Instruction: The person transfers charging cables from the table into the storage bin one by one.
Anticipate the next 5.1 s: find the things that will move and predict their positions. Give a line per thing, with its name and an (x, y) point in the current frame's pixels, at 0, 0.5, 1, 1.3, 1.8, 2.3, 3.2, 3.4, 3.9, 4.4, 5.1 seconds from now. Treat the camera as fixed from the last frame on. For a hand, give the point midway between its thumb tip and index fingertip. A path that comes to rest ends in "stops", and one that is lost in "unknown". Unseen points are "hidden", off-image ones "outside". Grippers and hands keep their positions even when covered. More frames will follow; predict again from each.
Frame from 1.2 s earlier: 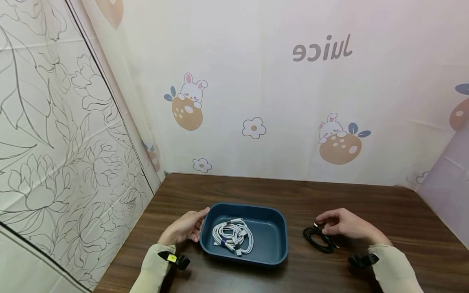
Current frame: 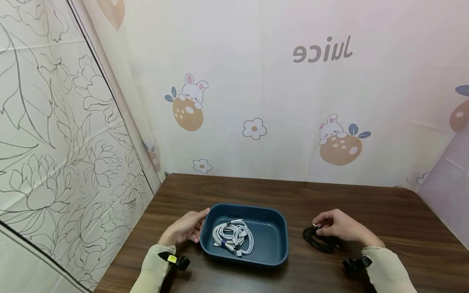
coiled black charging cable: (320, 239) (319, 238) (319, 236) (319, 236) (317, 234) (318, 232) (317, 226) (316, 226) (313, 221) (310, 214) (297, 211)
right hand: (324, 230) (323, 228) (323, 227) (322, 227) (321, 225) (322, 222) (321, 218) (320, 217) (318, 212) (314, 205) (302, 202)

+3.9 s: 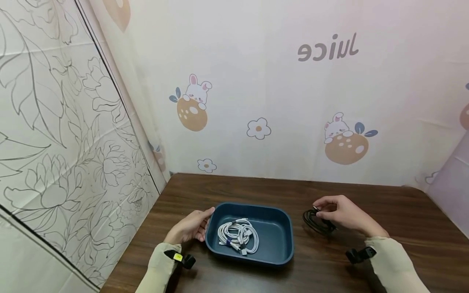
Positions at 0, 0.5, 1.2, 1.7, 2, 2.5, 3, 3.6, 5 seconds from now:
coiled black charging cable: (319, 221) (315, 214) (302, 210) (288, 207) (282, 206) (273, 207) (264, 209) (257, 212) (243, 224)
right hand: (323, 211) (319, 205) (307, 201) (292, 198) (287, 198) (277, 200) (267, 201) (260, 203) (246, 216)

